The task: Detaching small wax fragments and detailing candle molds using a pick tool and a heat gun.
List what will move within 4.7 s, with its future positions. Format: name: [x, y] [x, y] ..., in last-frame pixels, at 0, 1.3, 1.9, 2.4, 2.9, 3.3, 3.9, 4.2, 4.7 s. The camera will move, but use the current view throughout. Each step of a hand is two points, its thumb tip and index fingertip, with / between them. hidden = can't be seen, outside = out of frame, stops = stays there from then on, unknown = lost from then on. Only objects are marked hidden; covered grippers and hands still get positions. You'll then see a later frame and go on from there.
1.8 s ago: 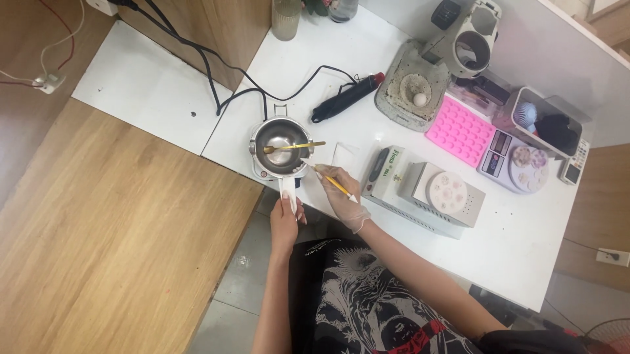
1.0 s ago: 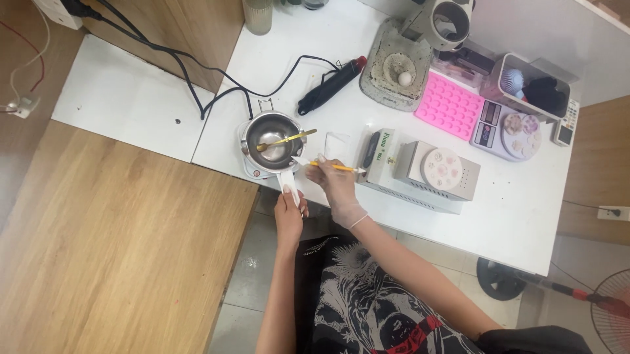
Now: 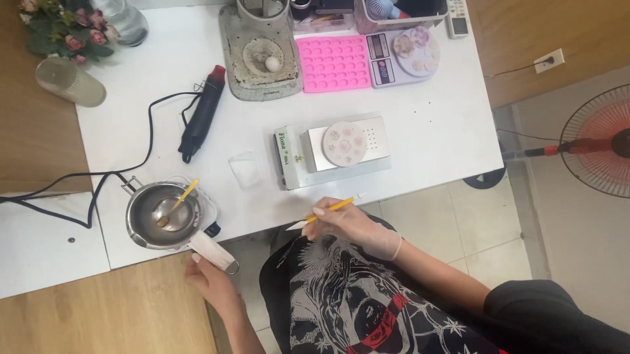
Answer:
steel melting pot with white handle: [163, 215] [159, 217] [159, 217] [159, 217] [189, 216] [179, 219] [178, 242] [193, 245] [168, 216]
yellow pick tool with white tips: [328, 210] [476, 89] [312, 120] [366, 42] [354, 76] outside outside outside [453, 0]
small gold spoon: [178, 203] hidden [181, 209] [181, 209] [196, 231] [189, 228] [195, 250] [206, 254] [185, 209]
black heat gun with red nozzle: [202, 113] [209, 106] [262, 145] [335, 30] [329, 67] outside outside outside [395, 43]
left hand: [199, 255]/[199, 255] [220, 105]/[191, 90] [249, 100]/[261, 107] [243, 247]/[227, 240] [173, 273]/[182, 267] [179, 281]/[196, 281] [183, 311]/[197, 298] [187, 314]/[200, 301] [178, 276]/[193, 266]
right hand: [317, 208]/[310, 216] [445, 84]/[446, 63] [288, 119]/[270, 96] [317, 55]/outside [305, 78]/[323, 47] outside outside outside [413, 37]/[378, 8]

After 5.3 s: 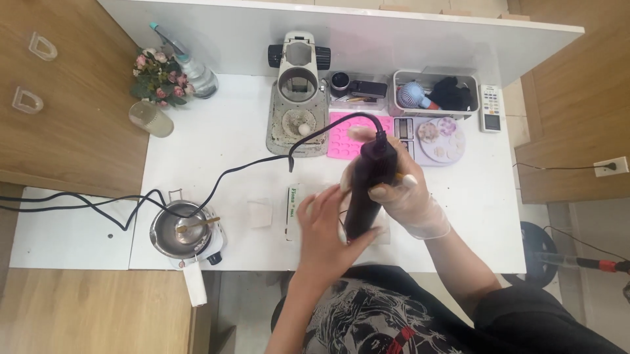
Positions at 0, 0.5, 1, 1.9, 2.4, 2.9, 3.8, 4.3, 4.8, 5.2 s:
yellow pick tool with white tips: [404, 181] [380, 165] [406, 203] [398, 195] [395, 193] [397, 194] [398, 194] [398, 193] [398, 193] [381, 128]
black heat gun with red nozzle: [368, 187] [368, 138] [383, 190] [376, 183] [374, 182] [376, 183] [377, 182] [377, 182] [378, 181] [342, 126]
left hand: [369, 228]/[338, 189] [369, 189]/[351, 157] [121, 169]/[137, 136] [128, 164]/[141, 131] [130, 167]/[149, 130] [131, 161]/[158, 128] [134, 158]/[160, 126] [137, 156]/[161, 124] [134, 154]/[159, 122] [63, 171]/[97, 137]
right hand: [374, 195]/[359, 131] [337, 151]/[372, 110] [373, 184]/[392, 157] [365, 174]/[390, 151] [363, 171]/[388, 150] [366, 171]/[390, 152] [368, 170]/[392, 153] [369, 169]/[391, 152] [367, 168]/[395, 149] [334, 121]/[362, 99]

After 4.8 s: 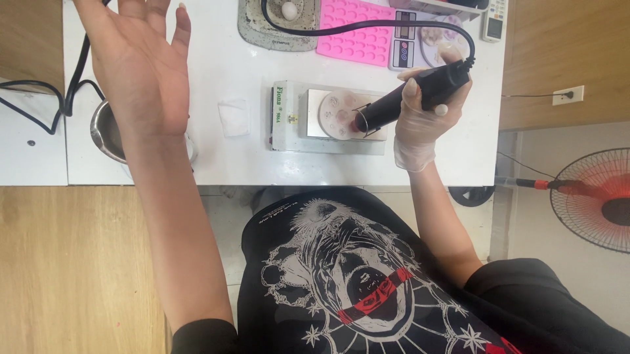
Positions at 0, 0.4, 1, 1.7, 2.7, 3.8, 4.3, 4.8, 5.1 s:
yellow pick tool with white tips: [440, 110] [460, 11] [122, 40] hidden [446, 153] [417, 139] [407, 152] [402, 149] [400, 147]
black heat gun with red nozzle: [411, 96] [396, 11] [112, 34] [190, 51] [168, 32] stops
round pale flower mold: [341, 115] [341, 115] [341, 115] [341, 115] [370, 106] [371, 108] [368, 111] stops
left hand: [83, 16]/outside outside outside [80, 212]/[106, 202] [353, 150]/[342, 91] [369, 146]/[347, 92] [370, 145]/[341, 101] stops
right hand: [409, 77]/[445, 54] outside [124, 61]/[75, 11] [159, 58]/[124, 32] [443, 143]/[435, 151] [402, 130]/[397, 131] [394, 141]/[390, 143] [388, 137]/[385, 137] [387, 137]/[382, 137]

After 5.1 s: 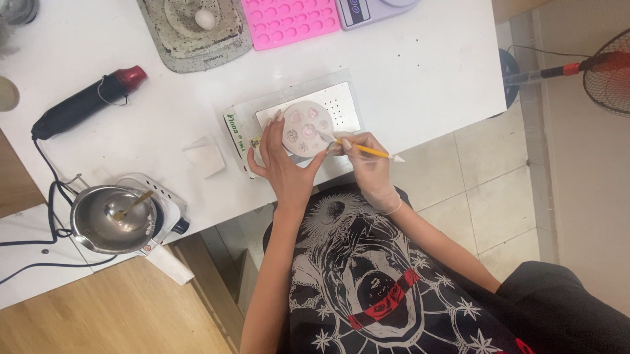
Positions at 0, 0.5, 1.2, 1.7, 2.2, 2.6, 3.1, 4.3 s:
steel melting pot with white handle: [114, 219] [114, 219] [114, 219] [108, 225] [113, 220] [111, 220] [108, 219] [238, 191]
yellow pick tool with white tips: [364, 148] [362, 149] [360, 148] [195, 205] [191, 203] [202, 202] [224, 212] [309, 140]
small gold spoon: [134, 205] [134, 205] [134, 205] [134, 205] [127, 209] [124, 208] [125, 206] [252, 183]
round pale flower mold: [307, 129] [306, 130] [306, 146] stops
left hand: [329, 152]/[278, 121] [328, 155]/[279, 121] [302, 182]/[258, 155] [148, 274]/[144, 265] [152, 258]/[183, 253] [150, 257]/[182, 254] [151, 258]/[181, 253] [279, 238]/[299, 249]
right hand: [345, 143]/[341, 141] [348, 145]/[344, 148] [350, 143]/[336, 140] [187, 195]/[180, 206] [179, 196]/[185, 206] [190, 196]/[195, 205] [214, 203]/[208, 209] [294, 163]/[290, 160]

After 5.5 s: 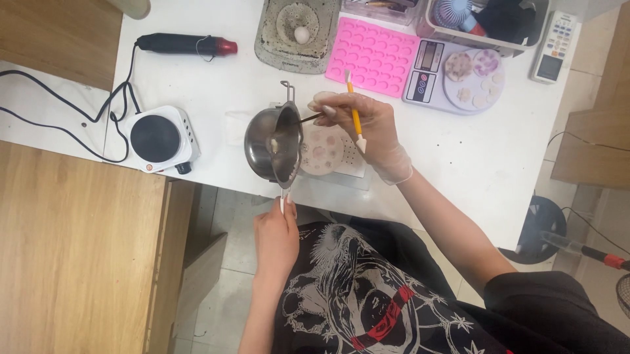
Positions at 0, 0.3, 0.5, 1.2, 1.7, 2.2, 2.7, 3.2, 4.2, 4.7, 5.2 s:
steel melting pot with white handle: [275, 145] [278, 147] [276, 146] [281, 145] [283, 145] [285, 143] [288, 143] [291, 145] [251, 151] [180, 154] [126, 148]
yellow pick tool with white tips: [355, 115] [362, 114] [362, 114] [365, 114] [369, 115] [375, 113] [370, 115] [367, 118] [329, 110] [204, 100] [218, 122]
small gold spoon: [306, 120] [316, 117] [317, 116] [321, 114] [326, 112] [329, 111] [328, 113] [329, 117] [276, 126] [186, 133] [134, 135]
left hand: [289, 201]/[292, 213] [290, 206]/[291, 213] [290, 207]/[289, 210] [290, 206]/[288, 204] [288, 207]/[286, 205] [287, 207]/[286, 204] [288, 207]/[285, 203] [287, 207]/[285, 206] [268, 199]/[281, 217] [207, 200]/[219, 216] [158, 183]/[170, 196]
right hand: [332, 110]/[320, 100] [342, 109]/[331, 98] [342, 109]/[331, 97] [345, 108]/[334, 95] [349, 109]/[339, 94] [351, 106]/[344, 93] [348, 110]/[340, 95] [348, 114]/[338, 99] [307, 99]/[296, 90] [181, 99]/[181, 93] [206, 112]/[211, 98]

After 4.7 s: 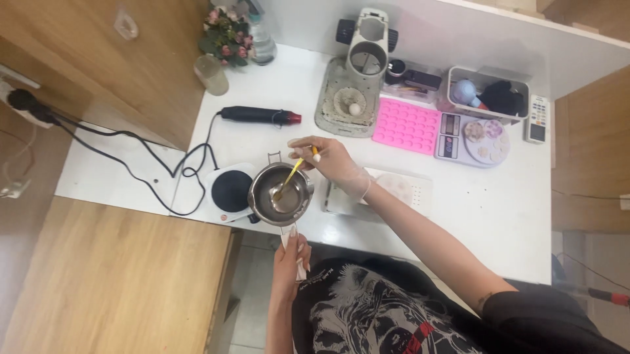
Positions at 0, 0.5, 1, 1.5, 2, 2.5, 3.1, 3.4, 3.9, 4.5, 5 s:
steel melting pot with white handle: [281, 194] [215, 191] [229, 185] stops
yellow pick tool with white tips: [314, 151] [355, 165] [444, 223] [426, 207] [409, 216] [406, 217] [405, 218] [403, 220] [400, 221] stops
small gold spoon: [289, 177] [222, 180] [237, 175] stops
left hand: [294, 234]/[304, 249] [236, 223]/[245, 235] [206, 228]/[199, 232] [377, 222]/[357, 179] [391, 220]/[379, 175] [392, 221]/[370, 181] stops
right hand: [300, 150]/[293, 146] [359, 157]/[338, 149] [438, 211]/[435, 211] [414, 202]/[413, 197] [400, 209]/[402, 208] [396, 210]/[398, 203] [396, 210]/[398, 203] stops

